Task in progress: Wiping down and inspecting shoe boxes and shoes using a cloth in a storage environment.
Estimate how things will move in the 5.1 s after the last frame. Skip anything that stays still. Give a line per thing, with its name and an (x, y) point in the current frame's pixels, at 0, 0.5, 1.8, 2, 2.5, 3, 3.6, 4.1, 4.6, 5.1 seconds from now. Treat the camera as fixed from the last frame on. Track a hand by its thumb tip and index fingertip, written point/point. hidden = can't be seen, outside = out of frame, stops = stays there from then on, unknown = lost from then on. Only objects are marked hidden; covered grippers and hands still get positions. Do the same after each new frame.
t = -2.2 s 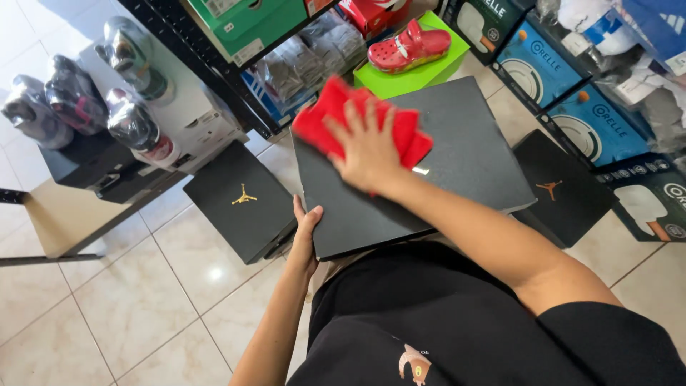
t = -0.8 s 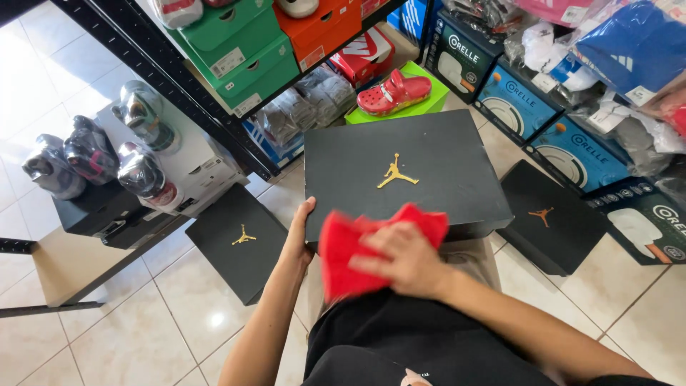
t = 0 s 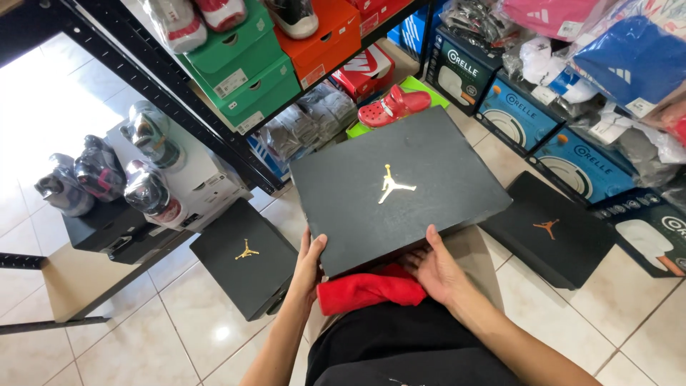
black Jordan shoe box: (397, 191) (408, 192) (586, 211) (581, 213) (536, 212) stops
black Jordan shoe box: (247, 255) (247, 255) (247, 255) (247, 255) (247, 255) (247, 255) (248, 263) (261, 274) (244, 273) (252, 279)
left hand: (328, 231)/(312, 220) (341, 258)/(313, 229) (387, 258)/(389, 249) (383, 257)/(386, 249) (397, 242)/(401, 231) (321, 240)/(304, 245) (292, 285)/(302, 283) (285, 319)/(293, 331) (236, 325)/(263, 320) (236, 331)/(262, 333)
right hand: (430, 218)/(417, 235) (434, 232)/(414, 226) (567, 255)/(549, 256) (562, 259)/(552, 255) (500, 253)/(502, 256) (461, 182)/(456, 170) (416, 189)/(409, 184) (300, 195)/(291, 188) (274, 236)/(271, 216) (273, 240)/(288, 227)

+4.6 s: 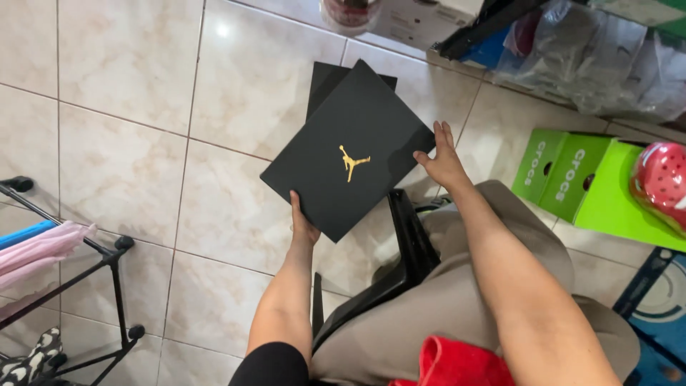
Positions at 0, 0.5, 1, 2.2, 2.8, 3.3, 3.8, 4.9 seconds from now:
red cloth: (459, 365) (459, 365) (459, 365) (480, 322) outside outside (564, 310) (545, 326)
black Jordan shoe box: (349, 155) (350, 172) (350, 189) (570, 246) (554, 375) (560, 380) outside outside
left hand: (290, 184)/(310, 190) (287, 195)/(299, 202) (275, 235)/(278, 230) (452, 237)/(433, 197) (445, 351)/(459, 283) (445, 352)/(433, 266) outside outside
right hand: (414, 154)/(436, 123) (406, 153)/(428, 147) (437, 161)/(449, 164) (502, 382)/(494, 379) outside outside (518, 326)/(606, 269) (504, 332)/(601, 301)

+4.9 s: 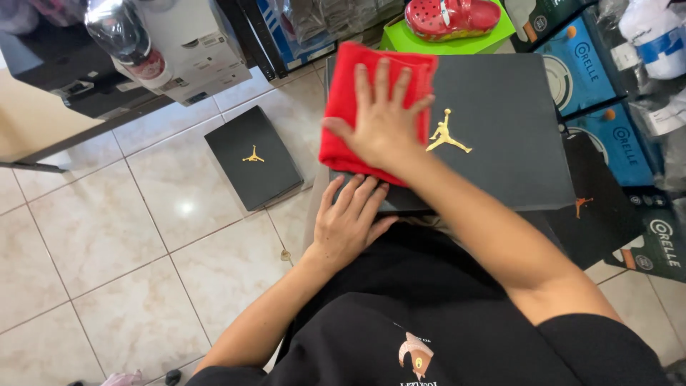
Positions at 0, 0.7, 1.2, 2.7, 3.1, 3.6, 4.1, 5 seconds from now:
red cloth: (375, 113) (477, 131) (428, 178) (603, 198) (682, 72) (671, 30) outside outside
black Jordan shoe box: (447, 134) (446, 132) (463, 124) (466, 143) (439, 135) (436, 119) (445, 121) (445, 134)
left hand: (398, 214)/(384, 186) (369, 161)/(372, 144) (406, 164)/(400, 128) (347, 186)/(346, 139) outside outside outside outside
right hand: (323, 117)/(363, 65) (440, 160)/(455, 96) (430, 207)/(407, 184) (623, 224)/(635, 193) (679, 112)/outside outside (326, 24)/outside (445, 5)/outside

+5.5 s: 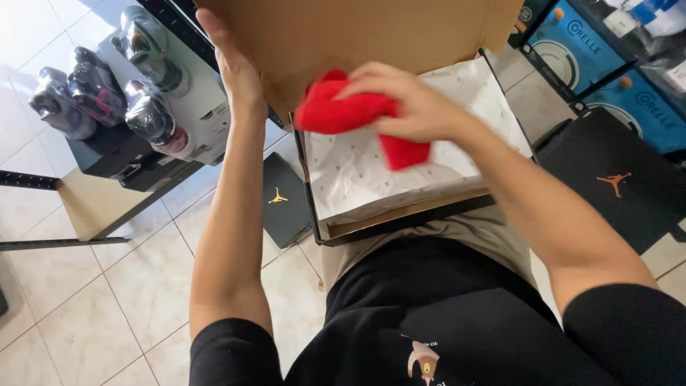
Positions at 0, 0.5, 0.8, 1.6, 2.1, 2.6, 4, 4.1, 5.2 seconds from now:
red cloth: (359, 116) (621, 114) (379, 172) (353, 148) (431, 107) (365, 265) (417, 240) (417, 240) (393, 264)
black Jordan shoe box: (407, 145) (408, 135) (408, 139) (420, 142) (418, 139) (416, 127) outside outside (603, 171)
left hand: (205, 29)/outside (321, 176)/(290, 131) (318, 192)/(295, 180) (325, 182)/(311, 174) (314, 183)/(307, 172) (324, 152)/(330, 160) (437, 193)/(437, 172) (429, 192)/(432, 174) (335, 166)/(330, 159)
right hand: (382, 121)/(341, 100) (605, 139)/(631, 88) (353, 205)/(348, 161) (338, 177)/(321, 141) (396, 119)/(415, 74) (388, 243)/(379, 243) outside/(669, 200) outside/(668, 200) (384, 263)/(364, 241)

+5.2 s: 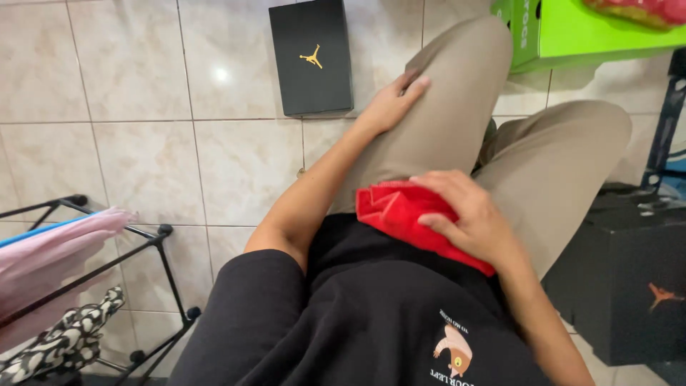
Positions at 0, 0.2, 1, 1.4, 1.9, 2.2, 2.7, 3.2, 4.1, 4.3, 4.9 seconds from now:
red cloth: (416, 220) (396, 232) (403, 54) (319, 95) (317, 88) (324, 84) (481, 41) (443, 135) (486, 127) (467, 133) (454, 77)
smaller black Jordan shoe box: (311, 58) (311, 58) (279, 84) (278, 83) (263, 78) (264, 87) (285, 84) (498, 123) (488, 138) (481, 146) (500, 131)
left hand: (426, 81)/(419, 70) (355, 117)/(346, 113) (257, 125)/(235, 132) (244, 100)/(246, 113) (216, 78)/(244, 93) (233, 109)/(251, 118) (234, 120)/(255, 126) (398, 69)/(407, 74) outside/(555, 36) outside/(556, 49) (405, 165)/(430, 149)
right hand: (421, 217)/(415, 181) (406, 270)/(383, 200) (402, 55)/(407, 56) (300, 88)/(308, 84) (279, 79)/(304, 84) (297, 60)/(311, 70) (499, 43)/(506, 20) (418, 170)/(417, 131) (421, 139)/(460, 99) (413, 163)/(421, 114) (407, 99)/(423, 48)

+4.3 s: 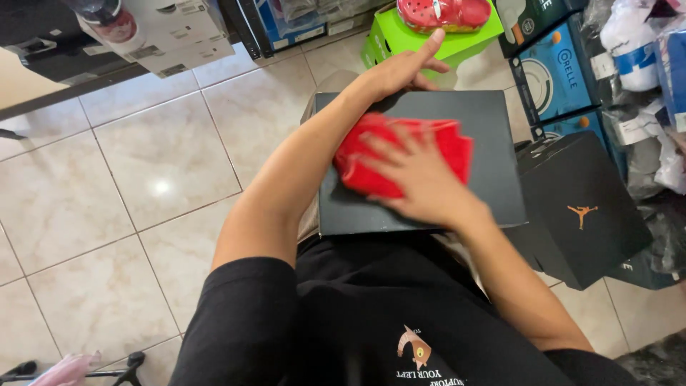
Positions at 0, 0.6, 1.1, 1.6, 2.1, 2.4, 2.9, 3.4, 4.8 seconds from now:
red cloth: (405, 155) (375, 113) (470, 92) (669, 131) (416, 30) (512, 51) (454, 51) (624, 203) (412, 224)
smaller black Jordan shoe box: (418, 163) (435, 146) (415, 156) (438, 153) (463, 148) (456, 141) (453, 147) (452, 145) (477, 155)
left hand: (438, 36)/(449, 72) (365, 201)/(384, 180) (365, 202)/(381, 186) (431, 104)/(403, 37) outside outside outside outside (394, 150)/(374, 122)
right hand: (372, 196)/(364, 151) (344, 141)/(344, 95) (413, 74)/(444, 90) (648, 87)/(629, 59) (378, 72)/(401, 32) (471, 73)/(525, 38) (458, 87)/(443, 42) (654, 208)/(685, 166) (529, 202)/(516, 200)

